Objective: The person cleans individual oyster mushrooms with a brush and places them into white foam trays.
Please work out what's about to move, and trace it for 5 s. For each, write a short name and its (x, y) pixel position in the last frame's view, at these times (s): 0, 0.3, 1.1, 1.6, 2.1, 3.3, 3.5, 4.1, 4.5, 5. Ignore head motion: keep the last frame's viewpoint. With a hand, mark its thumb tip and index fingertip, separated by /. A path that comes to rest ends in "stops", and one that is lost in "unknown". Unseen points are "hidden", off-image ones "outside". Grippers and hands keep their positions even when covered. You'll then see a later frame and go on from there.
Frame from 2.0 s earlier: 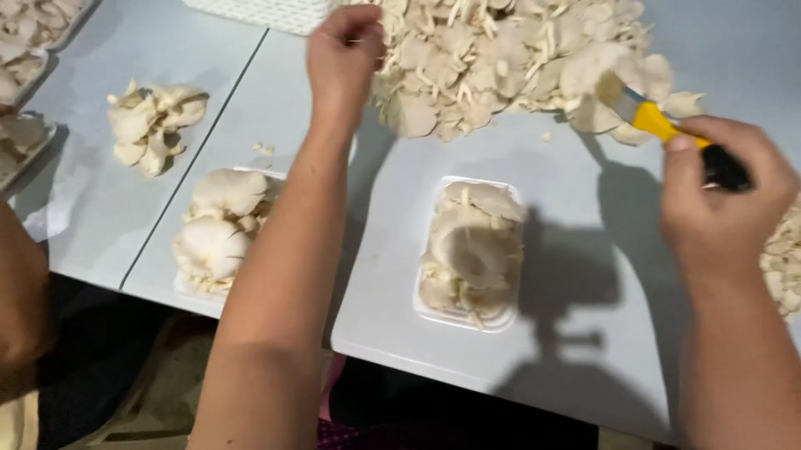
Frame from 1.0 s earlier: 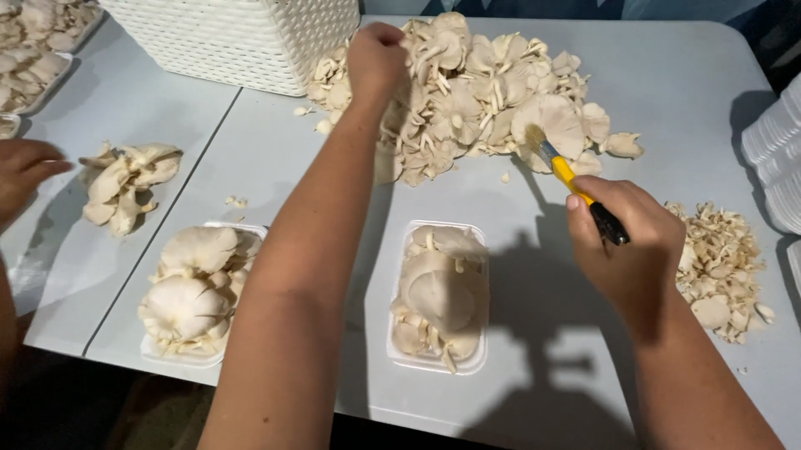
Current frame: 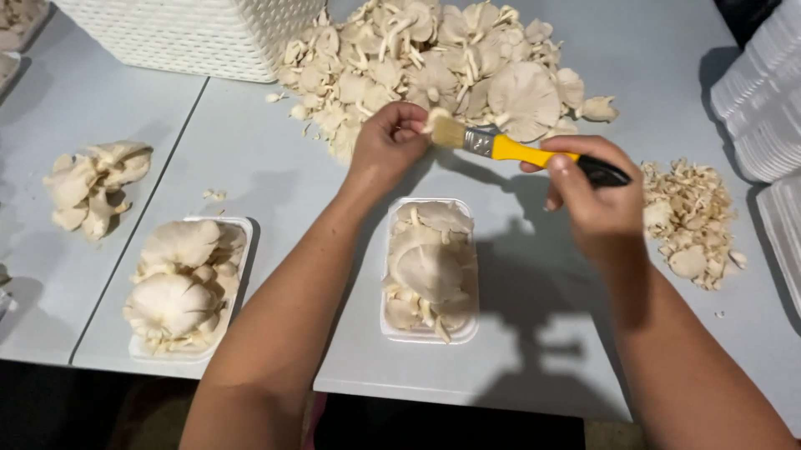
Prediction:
yellow and black brush: (519, 150) (559, 141) (521, 160) (562, 140) (550, 153) (553, 147) (559, 144) (552, 148) (545, 149) (544, 151)
foam tray filled with mushrooms: (429, 270) (429, 270) (429, 270) (429, 270) (429, 270) (429, 270) (429, 270) (429, 270) (426, 277) (395, 280)
small round-capped oyster mushroom: (436, 121) (443, 133) (441, 138) (425, 131) hidden (429, 229) (429, 229) (429, 229) (430, 226) (408, 226)
left hand: (427, 140)/(427, 115) (432, 150)/(434, 131) (433, 147)/(445, 142) (415, 146)/(418, 116) (397, 265)/(439, 275) unknown
right hand: (557, 162)/(546, 152) (583, 148)/(573, 141) (555, 172)/(545, 160) (590, 142)/(581, 140) (569, 155)/(564, 150) (573, 150)/(566, 144) (580, 147)/(573, 144) (575, 148)/(568, 145) (571, 150)/(563, 145) (571, 153)/(561, 145)

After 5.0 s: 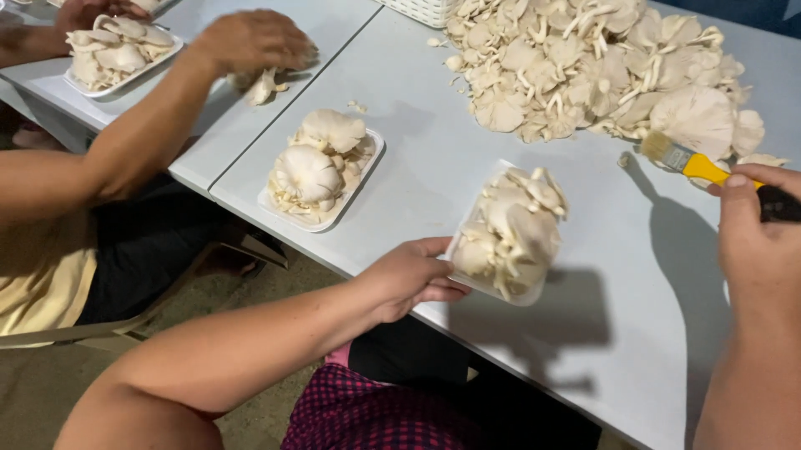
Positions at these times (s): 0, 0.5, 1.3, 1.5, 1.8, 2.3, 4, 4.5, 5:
yellow and black brush: (711, 172) (701, 172) (694, 174) (693, 175) (693, 175) (708, 180) (764, 156) outside (757, 155)
foam tray filled with mushrooms: (507, 233) (427, 212) (399, 211) (394, 203) (375, 185) (370, 186) (362, 183) stops
foam tray filled with large-capped mushrooms: (320, 170) (320, 170) (320, 170) (315, 162) (298, 151) (295, 144) stops
white foam tray: hidden hidden hidden hidden hidden hidden outside (562, 272) (526, 261)
small round-capped oyster mushroom: (538, 191) (447, 170) (408, 167) (401, 160) (382, 141) hidden hidden hidden hidden
left hand: (454, 273)/(469, 245) (379, 260)/(392, 235) (349, 243)/(361, 238) (342, 236)/(353, 229) (328, 222)/(339, 218) (308, 221)/(311, 223) outside (501, 289)/(523, 305) (556, 98)/(585, 85)
right hand: (742, 183)/(733, 172) (733, 181)/(724, 174) (724, 186)/(716, 173) (723, 185)/(716, 175) (722, 188)/(714, 176) (726, 188)/(730, 181) (774, 202)/(773, 182) outside (767, 175)/(767, 162)

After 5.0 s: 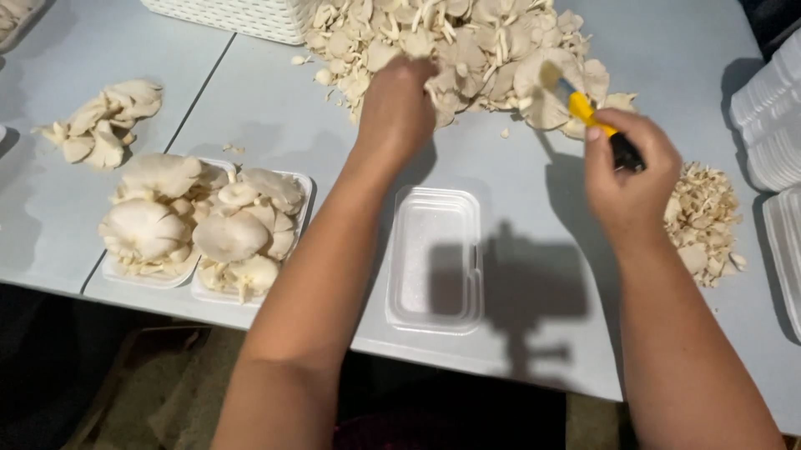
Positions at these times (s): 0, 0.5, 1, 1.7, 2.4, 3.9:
yellow and black brush: (586, 112) (550, 126) (526, 143) (520, 146) (512, 143) (537, 138)
tiny oyster mushroom: hidden hidden (435, 133) (440, 144) (442, 117) (453, 121)
left hand: (412, 99)/(435, 79) (420, 121)/(423, 115) (412, 148)/(439, 124) (438, 144)/(442, 149) (448, 127)/(453, 108) (456, 132)/(463, 110)
right hand: (598, 129)/(595, 116) (563, 137)/(557, 129) (542, 155)/(537, 146) (537, 157)/(532, 148) (539, 151)/(532, 144) (568, 136)/(558, 135)

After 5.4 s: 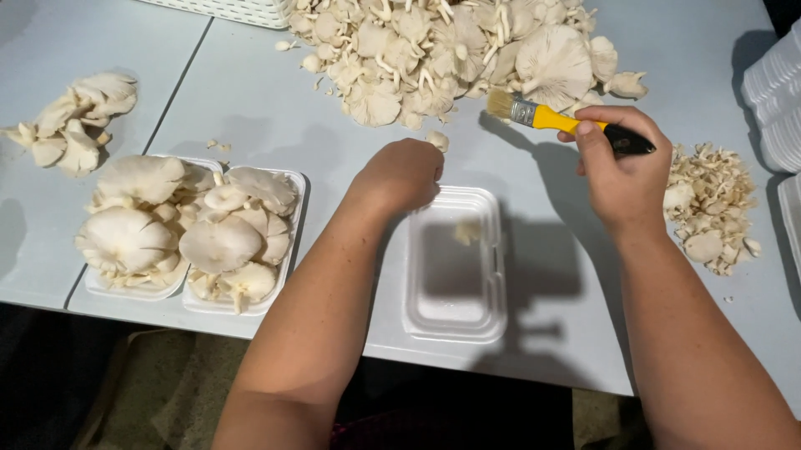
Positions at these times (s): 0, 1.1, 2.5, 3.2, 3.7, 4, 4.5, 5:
yellow and black brush: (558, 121) (539, 128) (563, 130) (565, 124) (551, 130) (583, 116) (549, 132) (541, 129)
tiny oyster mushroom piece: (437, 141) (446, 121) (456, 222) stops
tiny oyster mushroom: hidden hidden hidden (451, 117) (451, 139) (464, 222) stops
left hand: (421, 185)/(419, 192) (437, 105)/(438, 113) (451, 223)/(458, 212) (441, 121)/(449, 113) (438, 142)/(454, 136) (446, 177)/(452, 179) (423, 119)/(417, 122) (429, 118)/(432, 107)
right hand: (585, 121)/(577, 119) (577, 129)/(566, 122) (598, 115)/(591, 118) (591, 118)/(583, 114) (588, 120)/(578, 117) (619, 107)/(610, 108) (577, 122)/(571, 123) (578, 124)/(567, 119)

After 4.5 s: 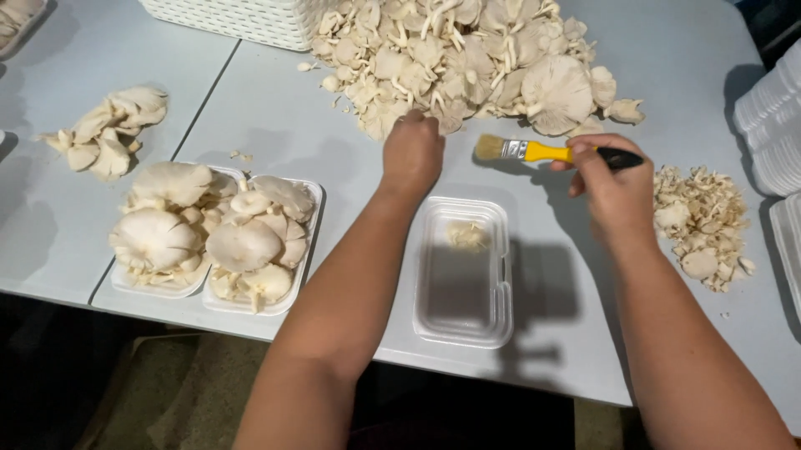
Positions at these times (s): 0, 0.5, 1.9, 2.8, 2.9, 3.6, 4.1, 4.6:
yellow and black brush: (551, 153) (543, 150) (571, 142) (706, 104) (724, 100) (667, 111) (569, 135) (552, 152)
tiny oyster mushroom: hidden (443, 140) (465, 234) stops
medium oyster mushroom: hidden hidden hidden hidden hidden hidden (462, 119) (469, 138)
left hand: (433, 138)/(427, 140) (438, 137)/(441, 127) (461, 199)/(466, 202) (507, 159)/(499, 159) (577, 152)/(560, 151) (524, 53)/(534, 28) (448, 133)/(447, 111) (451, 139)/(461, 107)
right hand: (577, 144)/(571, 145) (578, 145)/(567, 141) (603, 136)/(594, 136) (747, 111)/(740, 107) (767, 112)/(757, 105) (695, 115)/(689, 113) (615, 132)/(601, 130) (587, 141)/(578, 138)

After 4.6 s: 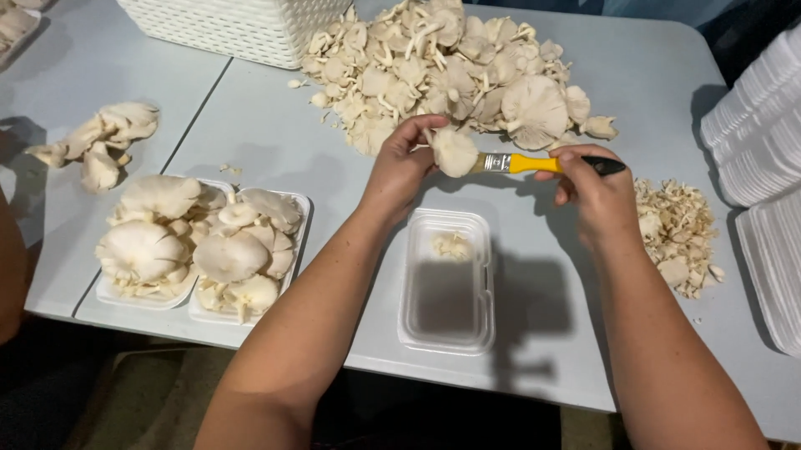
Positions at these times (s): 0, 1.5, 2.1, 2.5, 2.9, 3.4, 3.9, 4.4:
yellow and black brush: (532, 164) (535, 156) (558, 147) (547, 153) (553, 151) stops
medium oyster mushroom: (453, 151) (450, 138) (449, 157) (438, 234) (433, 228) stops
small bunch of oyster mushrooms: hidden hidden hidden hidden hidden hidden (444, 20) (425, 13)
left hand: (435, 152)/(444, 121) (440, 143)/(441, 129) (447, 170)/(450, 158) (428, 253)/(447, 236) (440, 151)/(444, 136) (448, 84)/(456, 67) (455, 38)/(435, 25) (412, 23)/(411, 4)
right hand: (564, 153)/(556, 151) (573, 151)/(564, 149) (588, 142)/(580, 142) (574, 147)/(568, 147) (576, 149)/(569, 144) (572, 152)/(566, 149) stops

